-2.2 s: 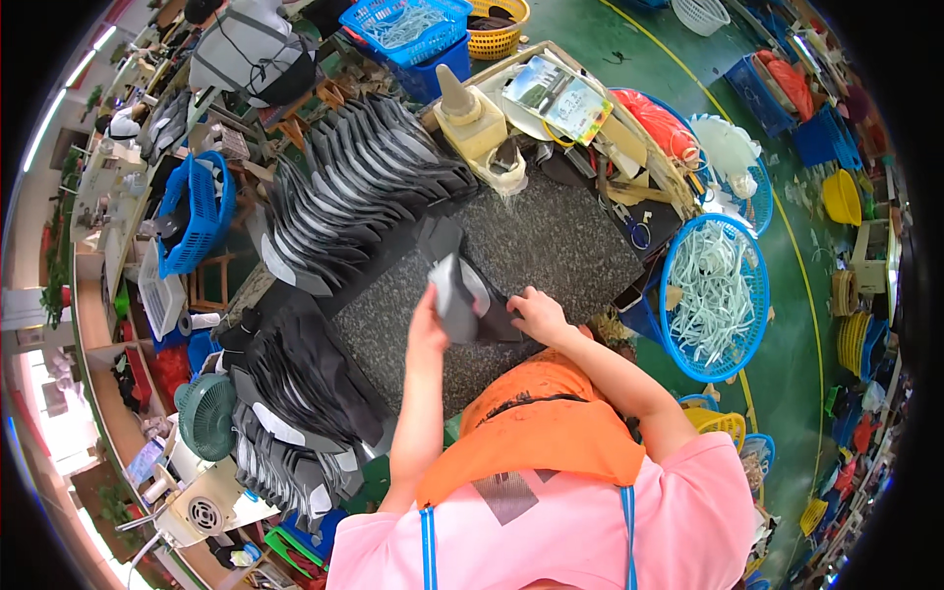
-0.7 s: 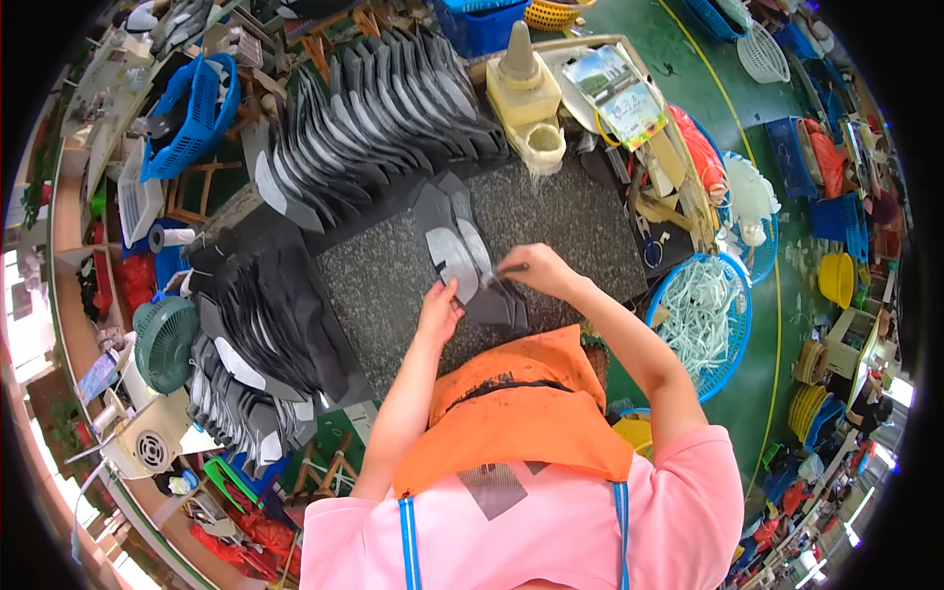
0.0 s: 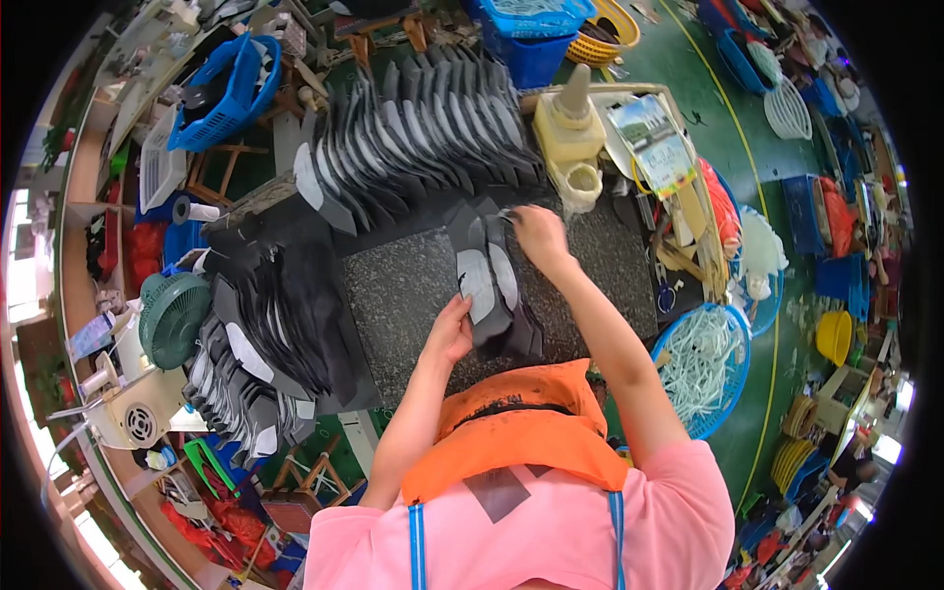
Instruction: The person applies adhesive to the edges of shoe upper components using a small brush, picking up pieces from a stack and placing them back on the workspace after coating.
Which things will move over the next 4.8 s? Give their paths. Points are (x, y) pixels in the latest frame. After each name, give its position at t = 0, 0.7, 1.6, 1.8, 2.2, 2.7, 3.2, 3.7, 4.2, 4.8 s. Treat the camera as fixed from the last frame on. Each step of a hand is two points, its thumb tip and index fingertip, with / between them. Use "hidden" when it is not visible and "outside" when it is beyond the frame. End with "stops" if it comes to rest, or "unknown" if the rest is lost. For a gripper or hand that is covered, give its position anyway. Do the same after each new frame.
small glue brush: (509, 215) (546, 262) (583, 240) hidden hidden hidden (582, 203) (606, 183) (514, 260) (533, 318)
black and gray shoe upper piece: (475, 282) (310, 179) stops
black and gray shoe upper piece: (503, 274) (503, 274) (490, 267) (489, 266) (434, 236) (444, 209) (436, 263) (464, 256) (489, 289) (488, 289)
left hand: (475, 294)/(479, 283) (301, 203)/(307, 203) (480, 286)/(485, 287) (480, 283)/(487, 286) (418, 231)/(442, 236) (445, 246)/(437, 222) (435, 288)/(428, 268) (465, 291)/(456, 265) (489, 316)/(493, 311) (487, 309)/(493, 301)
right hand: (519, 223)/(518, 213) (550, 265)/(558, 236) (562, 261)/(570, 252) (534, 307)/(525, 301) (528, 311)/(528, 305) (548, 327)/(539, 320) (586, 214)/(585, 210) (605, 185)/(606, 172) (519, 262)/(517, 251) (533, 324)/(531, 317)

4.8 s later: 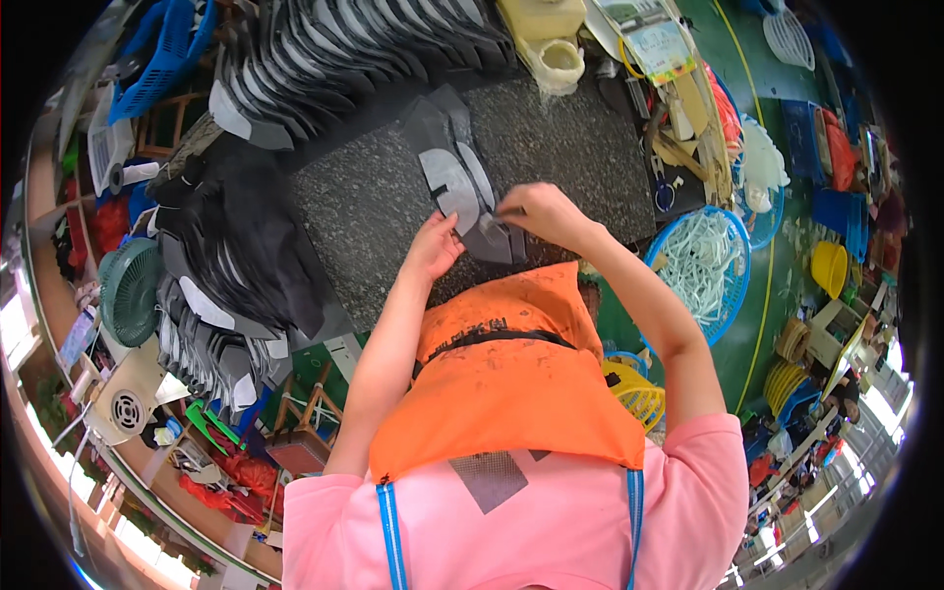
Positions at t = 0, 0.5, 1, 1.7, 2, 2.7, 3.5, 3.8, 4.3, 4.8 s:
small glue brush: (504, 215) (464, 114) (470, 112) (542, 172) (585, 61) (543, 209) (504, 68) (577, 48) (569, 47) (569, 47)
black and gray shoe upper piece: (450, 187) (358, 153) (226, 109) (223, 119) (223, 119) (223, 119) (223, 119) (223, 119) hidden hidden
black and gray shoe upper piece: (476, 174) (476, 174) (476, 174) (469, 179) (472, 183) (470, 179) (453, 175) (316, 147) (220, 133) (227, 121)
left hand: (453, 210)/(459, 201) (363, 196)/(350, 164) (235, 122)/(217, 111) (464, 203)/(456, 199) (472, 205)/(471, 200) (476, 217)/(484, 202) (450, 182)/(453, 169) (345, 186)/(316, 153) (218, 133)/(222, 121) (228, 125)/(223, 123)
right hand: (505, 222)/(503, 214) (484, 123)/(481, 111) (488, 124)/(489, 114) (551, 183)/(553, 178) (578, 70)/(578, 63) (547, 221)/(537, 213) (517, 76)/(522, 79) (586, 47)/(591, 40) (619, 73)/(643, 76) (565, 154)/(579, 157)

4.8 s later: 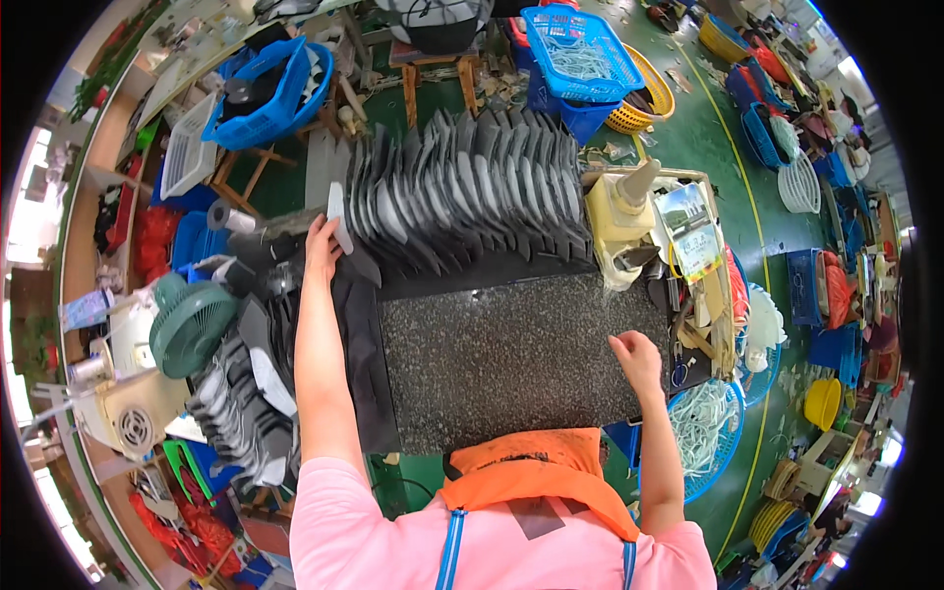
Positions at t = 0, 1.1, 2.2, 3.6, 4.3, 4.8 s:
stack of black shoe upper pieces: (361, 347) (416, 342) (435, 383) (589, 356) (587, 354) (594, 359)
small stack of black shoe upper pieces: hidden (377, 363) hidden (369, 396) stops
black and gray shoe upper piece: hidden hidden hidden (580, 355) (578, 359) (574, 328)
left hand: (336, 221)/(328, 214) (439, 400)/(381, 393) (370, 414)/(325, 397) (577, 372)/(557, 353) (560, 365)/(562, 369) (558, 324)/(561, 309)
right hand: (614, 341)/(622, 344) (449, 389)/(450, 354) (452, 386)/(450, 355) (597, 378)/(606, 366) (594, 373)/(597, 376) (628, 267)/(636, 269)

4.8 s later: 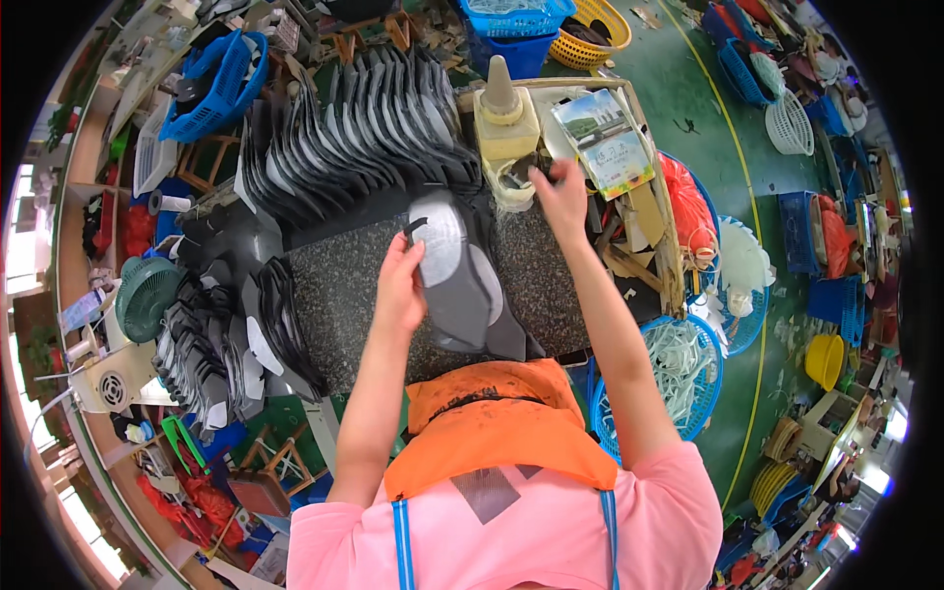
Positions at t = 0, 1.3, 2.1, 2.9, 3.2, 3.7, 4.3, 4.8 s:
small glue brush: (531, 168) (519, 318) (525, 232) (547, 285) (554, 282) (558, 263) (515, 276) (525, 215)
black and gray shoe upper piece: (440, 248) (465, 284) (468, 288) (471, 288) (470, 287) (471, 287) (231, 225) (240, 201)
left hand: (423, 245)/(430, 231) (462, 298)/(469, 293) (486, 324)/(489, 324) (492, 350)/(497, 343) (468, 395)/(488, 366) (482, 316)/(481, 318) (241, 241)/(230, 222) (272, 222)/(267, 219)
right hand: (523, 183)/(540, 186) (527, 325)/(522, 317) (537, 220)/(534, 208) (555, 274)/(551, 264) (561, 275)/(558, 266) (558, 265)/(550, 252) (537, 285)/(519, 267) (552, 225)/(550, 205)

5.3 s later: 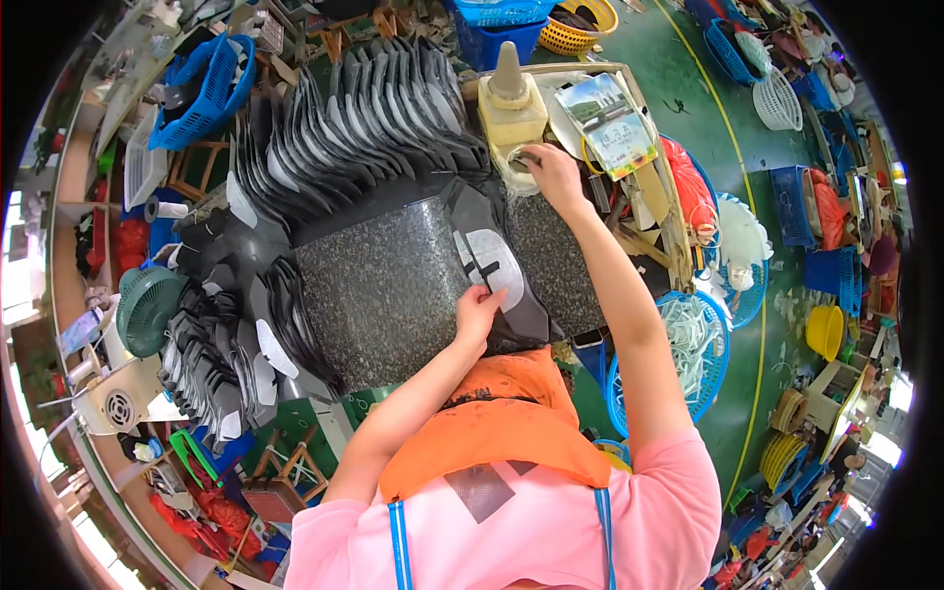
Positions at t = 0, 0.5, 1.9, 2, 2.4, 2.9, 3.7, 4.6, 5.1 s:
small glue brush: (525, 159) (544, 168) (475, 192) (511, 201) (547, 235) (489, 201) (494, 191) (491, 244) (534, 157)
black and gray shoe upper piece: (497, 267) (449, 234) (444, 262) (359, 235) (246, 208) (236, 207) stops
black and gray shoe upper piece: hidden hidden (474, 261) (474, 261) (474, 261) (485, 257) (488, 260) (488, 263) (450, 245)
left hand: (502, 293)/(496, 292) (454, 254)/(457, 240) (433, 271)/(438, 260) (364, 263)/(360, 243) (245, 221)/(240, 215) (493, 279)/(477, 276) (489, 282)/(484, 289) (490, 280)/(489, 292) (454, 249)/(461, 232)
right hand: (527, 159)/(527, 150) (548, 177)/(542, 165) (491, 193)/(485, 185) (515, 198)/(513, 186) (551, 232)/(548, 221) (505, 209)/(492, 197) (502, 205)/(497, 193) (502, 251)/(495, 243) (539, 158)/(541, 149)

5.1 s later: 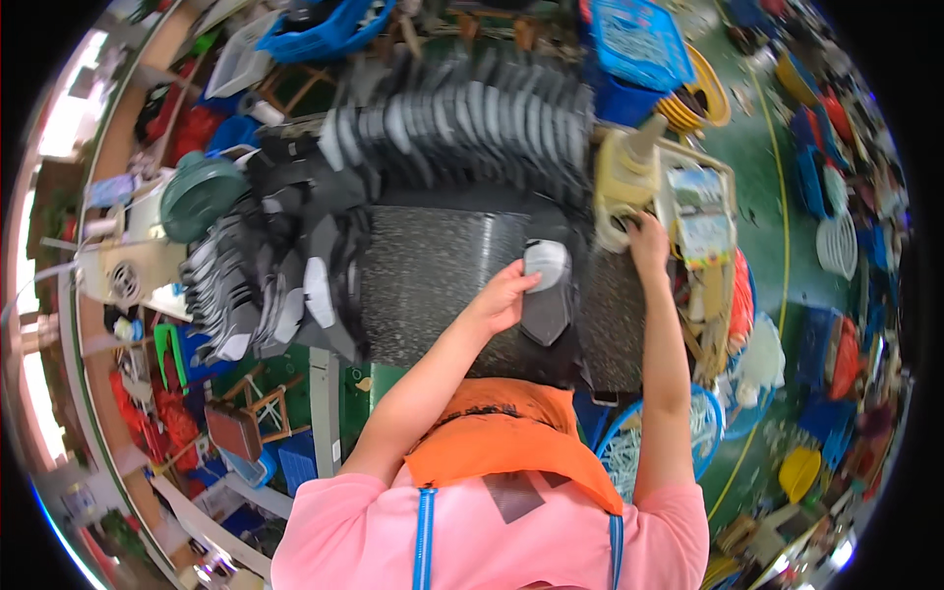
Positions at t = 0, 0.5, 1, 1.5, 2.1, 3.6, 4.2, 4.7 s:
small glue brush: (627, 221) (639, 232) (648, 232) (583, 250) (582, 347) (602, 308) (625, 259) (620, 217)
black and gray shoe upper piece: (546, 271) (307, 146) (325, 143) (325, 143) (325, 143) hidden hidden hidden
black and gray shoe upper piece: hidden (564, 305) (564, 305) (552, 300) (548, 296) (318, 153) stops
left hand: (539, 275)/(548, 262) (310, 172)/(308, 155) (524, 295)/(517, 286) (548, 315)/(538, 321) (543, 311)/(538, 317) (311, 169)/(312, 153) (556, 322)/(548, 315) (552, 310)/(539, 311)
right hand: (631, 224)/(635, 216) (644, 231)/(647, 228) (651, 244)/(650, 223) (587, 260)/(588, 249) (588, 348)/(585, 340) (609, 311)/(607, 299) (628, 260)/(629, 250) (623, 218)/(626, 211)

